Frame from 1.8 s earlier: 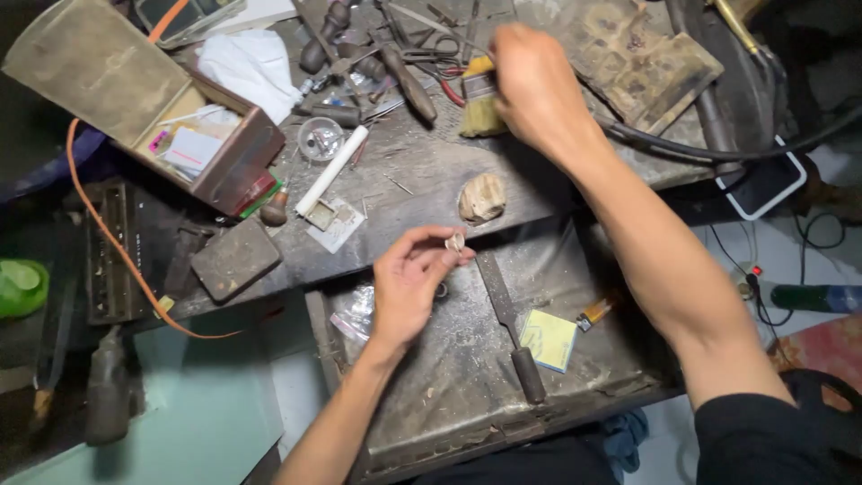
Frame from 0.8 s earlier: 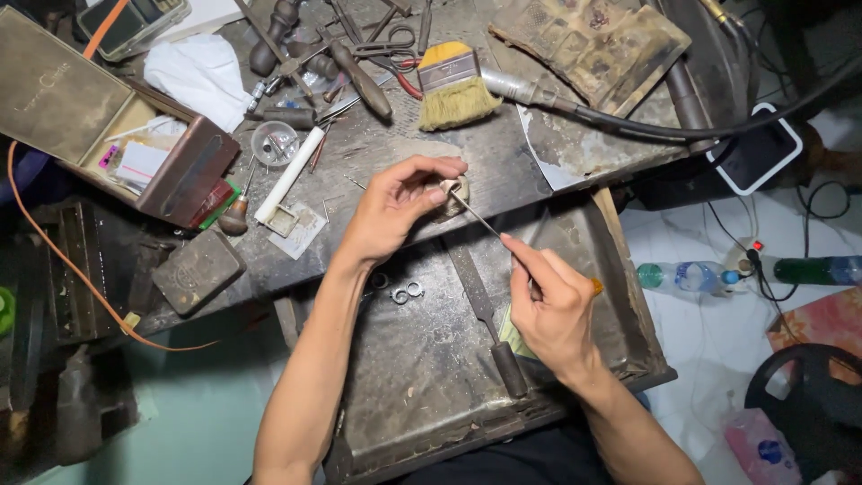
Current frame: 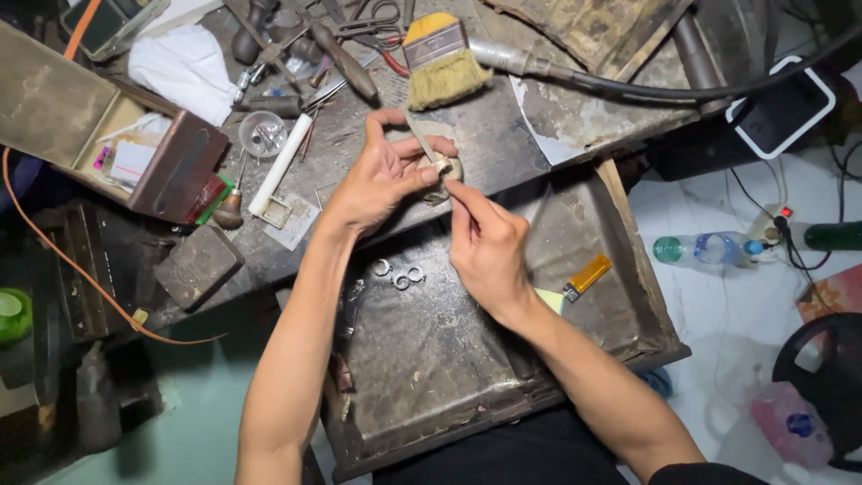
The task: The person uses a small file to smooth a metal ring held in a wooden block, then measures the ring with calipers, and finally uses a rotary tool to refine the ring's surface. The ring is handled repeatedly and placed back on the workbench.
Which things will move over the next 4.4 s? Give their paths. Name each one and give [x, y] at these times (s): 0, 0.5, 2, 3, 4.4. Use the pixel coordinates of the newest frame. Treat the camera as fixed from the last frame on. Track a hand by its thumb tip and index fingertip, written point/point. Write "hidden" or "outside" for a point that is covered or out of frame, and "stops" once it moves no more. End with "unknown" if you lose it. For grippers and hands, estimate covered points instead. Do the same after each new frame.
silver metal ring: [442, 166] [442, 169] [468, 173] [448, 152] [445, 156]
red-handled needle file: [431, 154] [453, 198] [483, 193] [473, 186] [430, 140]
left hand: [439, 176]/[404, 121] [439, 177]/[404, 126] [433, 157]/[403, 122] [456, 165]/[454, 132] [440, 157]/[442, 149]
right hand: [457, 201]/[441, 188] [477, 232]/[457, 214] [493, 208]/[478, 188] [485, 199]/[468, 184] [467, 181]/[449, 171]

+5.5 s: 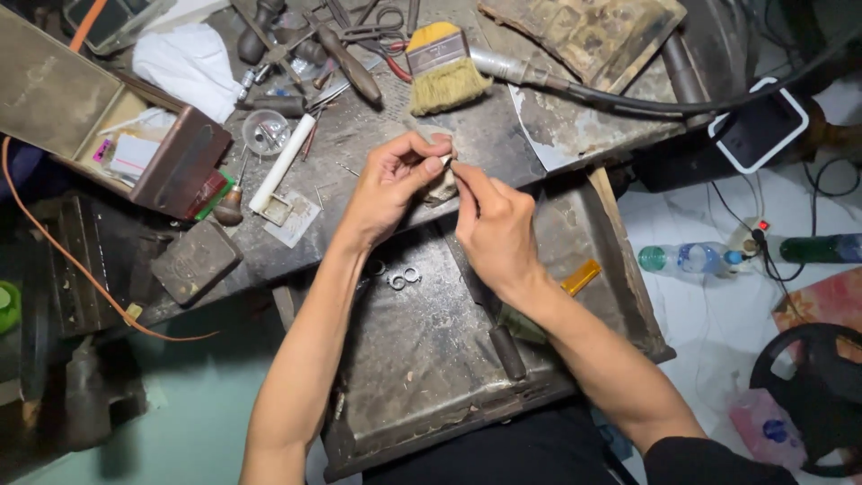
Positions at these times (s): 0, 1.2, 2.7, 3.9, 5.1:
red-handled needle file: [434, 144] [489, 209] [459, 181] [453, 166] [479, 196]
right hand: [464, 181]/[450, 173] [517, 238]/[502, 228] [473, 195]/[456, 189] [469, 185]/[454, 178] [501, 223]/[481, 215]

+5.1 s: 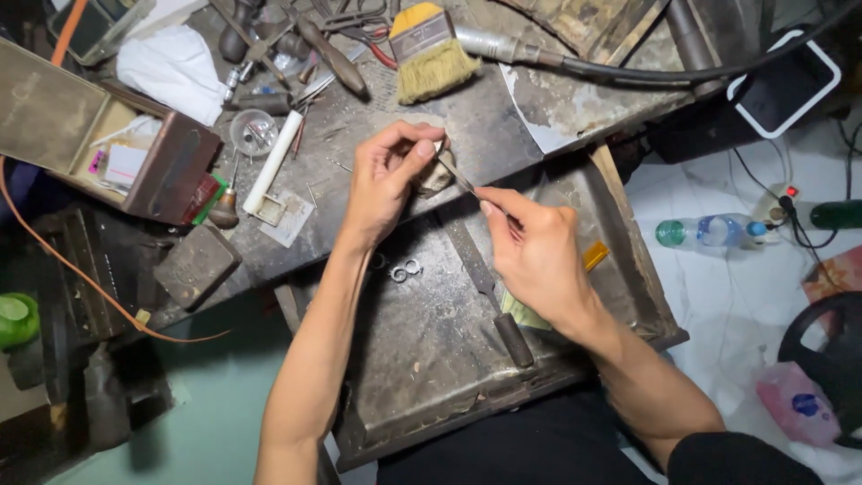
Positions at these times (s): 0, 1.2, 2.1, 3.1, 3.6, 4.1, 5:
red-handled needle file: [466, 185] [455, 163] [462, 170] [471, 189] [456, 159] [458, 160] [477, 182]
left hand: [432, 142]/[437, 131] [429, 141]/[442, 128] [442, 151]/[447, 143] [443, 153]/[445, 150] [444, 153]/[451, 132] stops
right hand: [490, 212]/[470, 205] [478, 187]/[453, 171] [482, 202]/[461, 193] [484, 209]/[466, 195] [473, 177]/[452, 166] [469, 184]/[451, 170] [510, 217]/[492, 203]

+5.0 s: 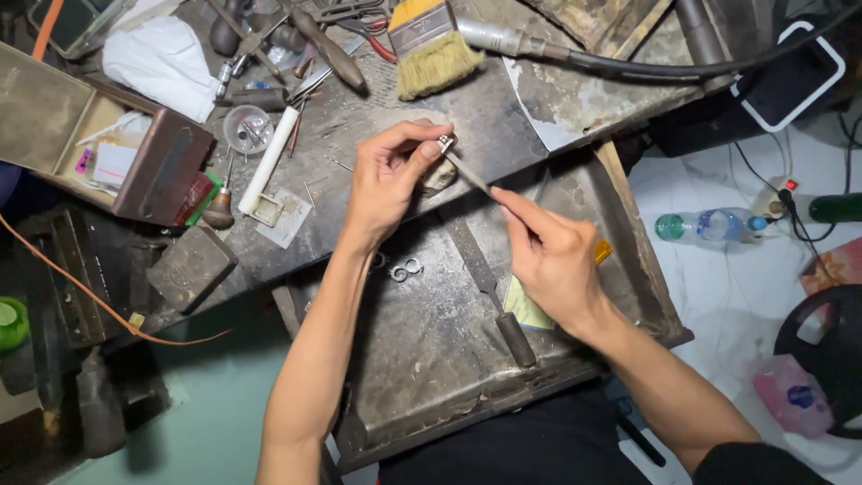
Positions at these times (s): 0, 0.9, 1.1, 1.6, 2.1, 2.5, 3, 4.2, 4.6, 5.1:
silver metal ring: [446, 141] [447, 141] [446, 139] [444, 138] [401, 134] [399, 169] hidden [392, 171] [388, 187] [375, 185]
red-handled needle file: [483, 186] [467, 161] [457, 161] [487, 183] [446, 134] [364, 147] stops
yellow wide brush: [430, 47] [430, 47] [430, 47] [430, 47] [430, 47] [404, 51] [431, 151] [490, 97] [455, 5] outside
left hand: [440, 142]/[447, 127] [440, 139]/[447, 124] [441, 138]/[444, 123] [440, 139]/[445, 126] [399, 135]/[404, 134] [406, 178]/[403, 176] [413, 188]/[390, 148] [399, 177]/[393, 179] [391, 185]/[391, 176] [474, 249]/[482, 231]
right hand: [513, 216]/[494, 202] [508, 192]/[482, 173] [485, 190]/[465, 173] [516, 209]/[497, 195] [482, 152]/[477, 142] [414, 59]/outside [432, 154]/[436, 116] [498, 97]/[526, 43] [471, 3]/outside [439, 65]/[433, 57]

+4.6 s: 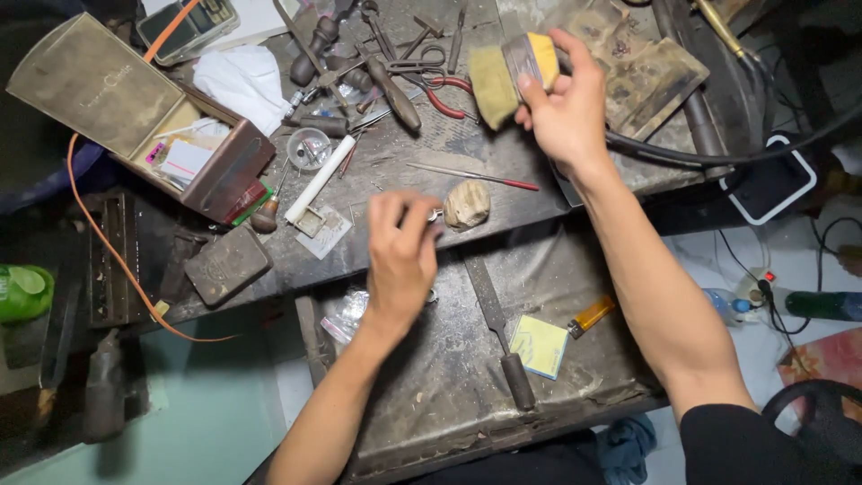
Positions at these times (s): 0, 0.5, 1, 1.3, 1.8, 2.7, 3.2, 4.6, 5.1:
yellow wide brush: [513, 77] [490, 48] stops
silver rotary tool handpiece: [550, 106] [550, 106] [488, 98] [443, 181] [440, 224] [434, 232] [431, 228] [425, 238] [462, 266]
small metal chuck key: [480, 117] [478, 118] [516, 59] [496, 133] [482, 203] [452, 216] [461, 208] [455, 222] hidden
thin metal rotary bit: hidden hidden hidden hidden [423, 218] [438, 230] hidden [415, 222] hidden
left hand: [437, 214]/[440, 205] [500, 282]/[510, 267] [500, 273]/[508, 244] [473, 236]/[455, 195] [458, 231]/[449, 205] [470, 240]/[461, 221] [455, 232]/[450, 234] [413, 215]/[421, 216] [313, 183]/[308, 158]
right hand: [525, 77]/[547, 33] [489, 121]/[485, 114] [533, 82]/[526, 61] [509, 138]/[498, 123] [496, 192]/[487, 189] [469, 215]/[459, 216] [508, 215]/[474, 221] [469, 242]/[462, 217] [486, 266]/[473, 252]

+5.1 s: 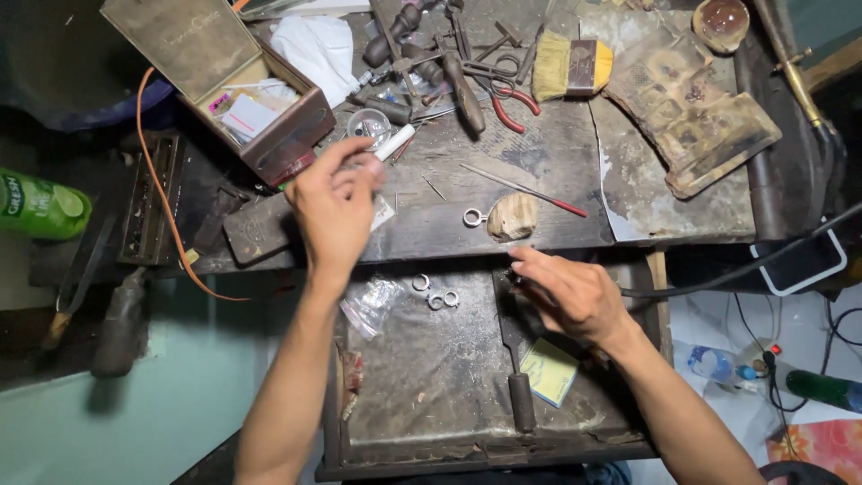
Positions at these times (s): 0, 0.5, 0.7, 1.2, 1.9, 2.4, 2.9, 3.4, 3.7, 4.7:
silver rotary tool handpiece: [523, 280] [522, 285] [520, 285] [518, 285] [550, 268] [535, 264] stops
small metal chuck key: hidden hidden hidden hidden [539, 236] [531, 243] [530, 247] [516, 252] stops
left hand: [372, 167]/[374, 142] [380, 136]/[382, 135] [378, 118]/[380, 121] [369, 129]/[371, 131] [482, 252]/[481, 252] [478, 253]/[475, 251] stops
right hand: [525, 284]/[515, 267] [521, 294]/[519, 277] [517, 296]/[517, 279] [514, 296]/[514, 273] [527, 276]/[530, 248] [538, 252]/[526, 253] [537, 257]/[528, 252] [547, 249]/[525, 257] [526, 262]/[521, 259] [525, 271]/[519, 266]

